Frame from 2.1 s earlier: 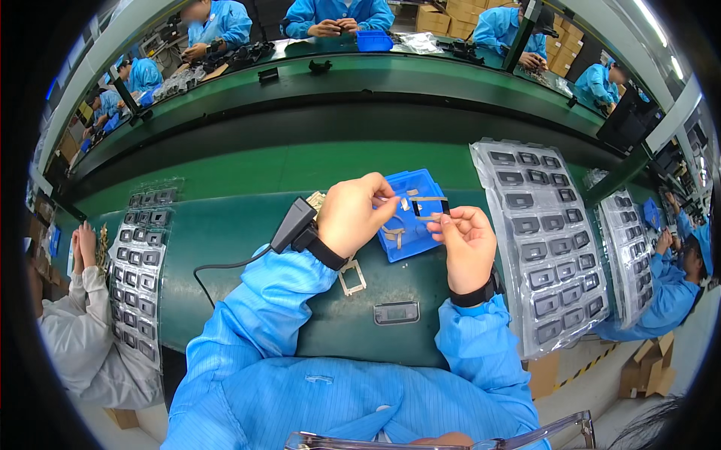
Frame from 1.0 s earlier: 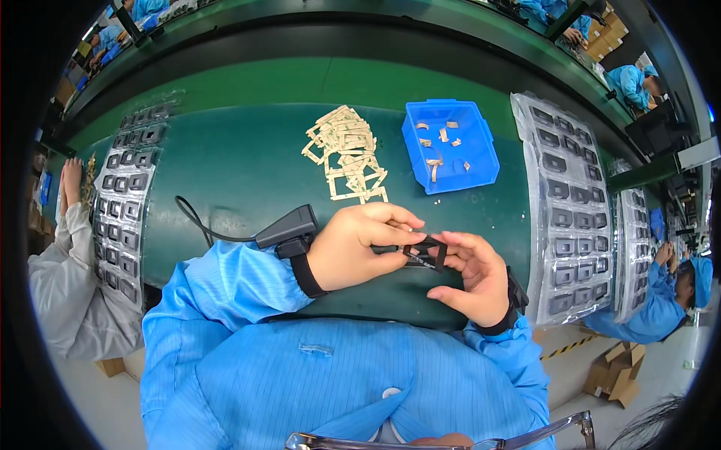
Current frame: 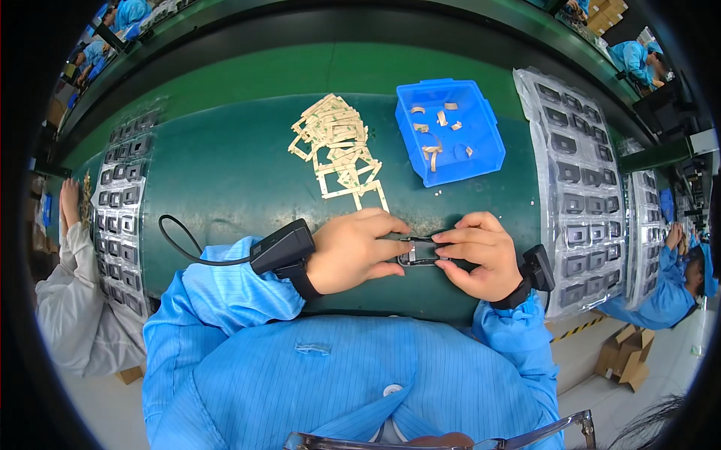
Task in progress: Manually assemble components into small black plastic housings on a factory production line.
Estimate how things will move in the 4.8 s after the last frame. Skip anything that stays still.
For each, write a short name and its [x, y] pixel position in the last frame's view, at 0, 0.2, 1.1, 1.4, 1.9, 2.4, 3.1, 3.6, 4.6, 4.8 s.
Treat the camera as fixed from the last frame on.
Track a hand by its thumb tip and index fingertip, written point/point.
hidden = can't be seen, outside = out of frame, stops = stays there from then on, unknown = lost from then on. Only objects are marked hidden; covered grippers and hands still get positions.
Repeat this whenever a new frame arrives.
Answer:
black plastic housing: [420, 252] [419, 252] [424, 248] [419, 252] [425, 256] [470, 165] [477, 134] [475, 147] [489, 149] [479, 156]
rectangular adhesive gasket: [420, 251] [419, 251] [425, 249] [419, 252] [441, 215] [470, 164] [478, 135] [478, 148] [489, 149] hidden
tan backing paper strip: hidden hidden hidden hidden hidden hidden [483, 135] [483, 143] [516, 133] [523, 131]
left hand: [397, 274]/[409, 248] [398, 273]/[410, 249] [414, 275]/[422, 250] [407, 239]/[419, 213] [414, 230]/[427, 217] [475, 152]/[468, 150] [462, 118]/[462, 109] [461, 126]/[462, 117] [455, 111]/[459, 102] [487, 156]/[494, 133]
right hand: [444, 262]/[445, 251] [443, 262]/[443, 250] [447, 241]/[453, 221] [432, 253]/[440, 230] [435, 236]/[439, 238] [497, 164]/[494, 150] [477, 164]/[492, 150] [467, 174]/[488, 146] [514, 157]/[509, 144] [504, 165]/[500, 153]

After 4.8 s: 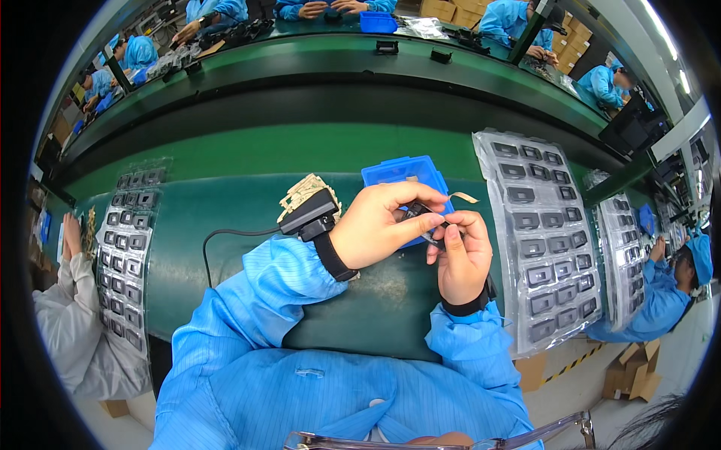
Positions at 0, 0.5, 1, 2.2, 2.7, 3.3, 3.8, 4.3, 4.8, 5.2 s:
black plastic housing: [428, 222] [427, 225] [422, 228] [445, 214] [443, 222] [444, 211] [444, 221] [425, 205] [434, 214] [434, 223]
tan backing paper strip: [463, 196] [457, 188] [440, 166] [383, 119] [382, 132] hidden hidden hidden hidden hidden
left hand: [433, 222]/[441, 200] [428, 217]/[435, 191] [424, 219]/[418, 169] [406, 197]/[410, 184] [418, 185]/[421, 183] [389, 129]/[395, 125] [424, 216]/[427, 207] [421, 230]/[422, 218] [382, 178]/[379, 175] [397, 192]/[404, 188]
right hand: [450, 226]/[447, 217] [448, 223]/[443, 217] [457, 220]/[435, 216] [448, 214]/[449, 201] [457, 217]/[454, 209] [461, 212]/[457, 201] [442, 220]/[444, 202] [422, 240]/[431, 209] [441, 226]/[446, 209] [443, 221]/[447, 215]

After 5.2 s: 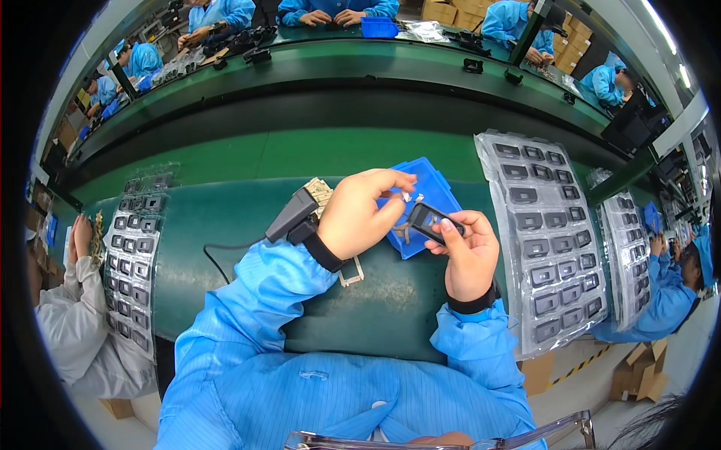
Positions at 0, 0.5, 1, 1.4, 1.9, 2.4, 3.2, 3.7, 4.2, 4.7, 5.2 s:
black plastic housing: [436, 224] [428, 230] [429, 236] [427, 237] [580, 208] [549, 192] stops
black plastic housing: [555, 219] [555, 219] [555, 219] [555, 219] [555, 219] [555, 218] [413, 294] stops
rectangular adhesive gasket: [350, 270] [350, 270] [350, 270] [350, 270] [350, 270] [350, 270] [345, 273] [354, 271] [391, 269] [439, 230] [434, 225]
left hand: [400, 194]/[406, 190] [421, 225]/[430, 214] [415, 222]/[423, 214] [418, 226]/[406, 226] [446, 338]/[444, 328] [440, 343]/[442, 337] [350, 258]/[348, 243] [352, 251]/[353, 242] [372, 252]/[376, 232] [420, 225]/[425, 214] [401, 197]/[400, 194]
right hand: [445, 222]/[449, 216] [437, 232]/[444, 222] [450, 222]/[442, 221] [458, 219]/[436, 217] [584, 204]/[591, 203] [558, 209]/[571, 217] [406, 308]/[417, 302] [415, 242]/[416, 243] [402, 245]/[400, 231] [431, 223]/[421, 218] [439, 222]/[431, 219]

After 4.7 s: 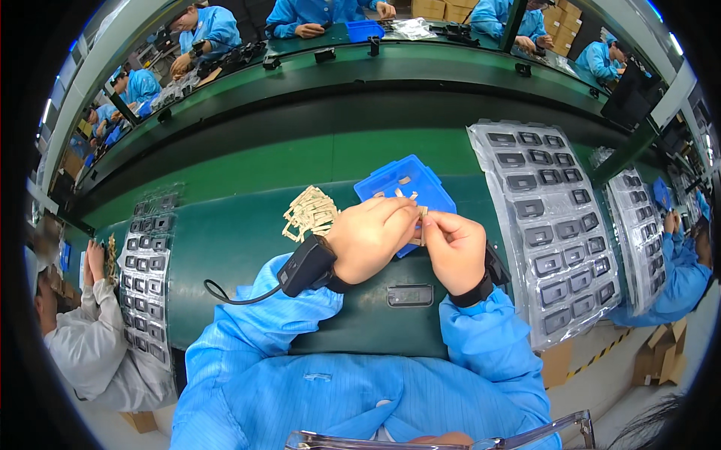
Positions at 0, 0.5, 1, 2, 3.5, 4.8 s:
rectangular adhesive gasket: [418, 226] [419, 223] [428, 214] [421, 214] [410, 293] [414, 292]
left hand: [410, 223]/[413, 211] [390, 197]/[388, 194] [405, 242]/[409, 232] [396, 214]/[396, 206] [391, 315]/[402, 293] [404, 282]/[407, 269]
right hand: [423, 220]/[413, 216] [432, 218]/[424, 216] [442, 207]/[429, 208] [435, 217]/[432, 205] [425, 308]/[425, 292] [425, 287]/[432, 285]

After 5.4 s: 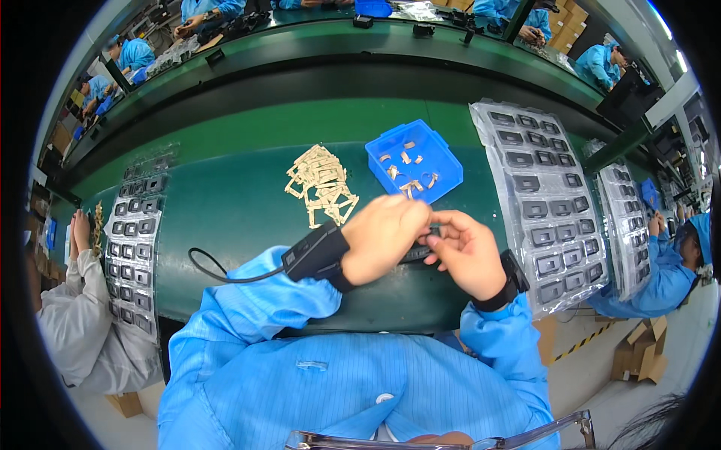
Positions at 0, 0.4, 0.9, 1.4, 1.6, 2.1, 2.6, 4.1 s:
black plastic housing: [420, 249] [448, 171] [443, 187] [436, 179] [430, 181] [440, 185] [436, 198] [436, 189]
rectangular adhesive gasket: [433, 210] [448, 171] [441, 189] [436, 182] [430, 185] [440, 188] hidden [436, 192]
blue plastic bin: [413, 164] [402, 164] [398, 158] stops
left hand: [417, 224]/[417, 216] [393, 219]/[393, 204] [426, 169]/[415, 152] [423, 170]/[419, 164] [419, 170]/[415, 165] [386, 173]/[395, 157] [431, 202]/[441, 190] [424, 188]/[415, 186]
right hand: [438, 226]/[439, 211] [472, 169]/[464, 168] [450, 194]/[454, 193] [435, 208]/[443, 193] [431, 211]/[438, 192] [458, 190]/[453, 183] [441, 206]/[445, 197] [432, 200]/[441, 165]

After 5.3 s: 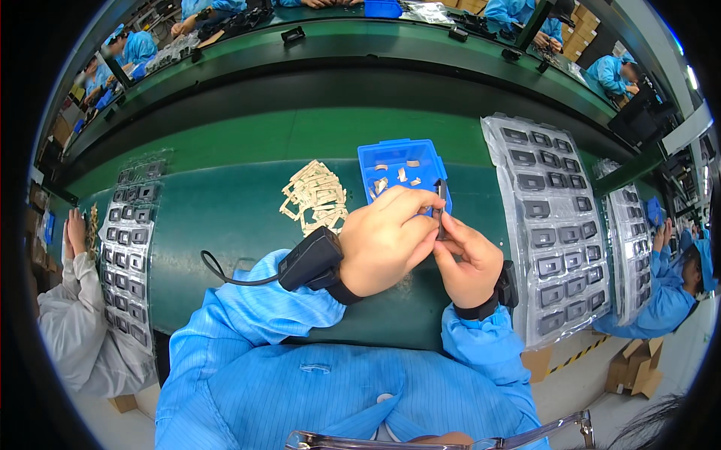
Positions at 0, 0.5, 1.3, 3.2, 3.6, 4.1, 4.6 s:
black plastic housing: [439, 208] [440, 215] [436, 237] [568, 213] stops
black plastic housing: [569, 234] [569, 234] [569, 234] [575, 222] [389, 285] stops
left hand: [430, 232]/[434, 223] [386, 176]/[385, 170] [422, 226]/[431, 216] [348, 252]/[341, 247] [318, 233]/[315, 223] [318, 233]/[313, 227] [311, 230]/[312, 227]
right hand: [435, 243]/[442, 213] [450, 233]/[456, 208] [457, 222]/[451, 221] [574, 219]/[587, 218] [387, 303]/[390, 287] [402, 232]/[407, 232] [399, 244]/[405, 241]

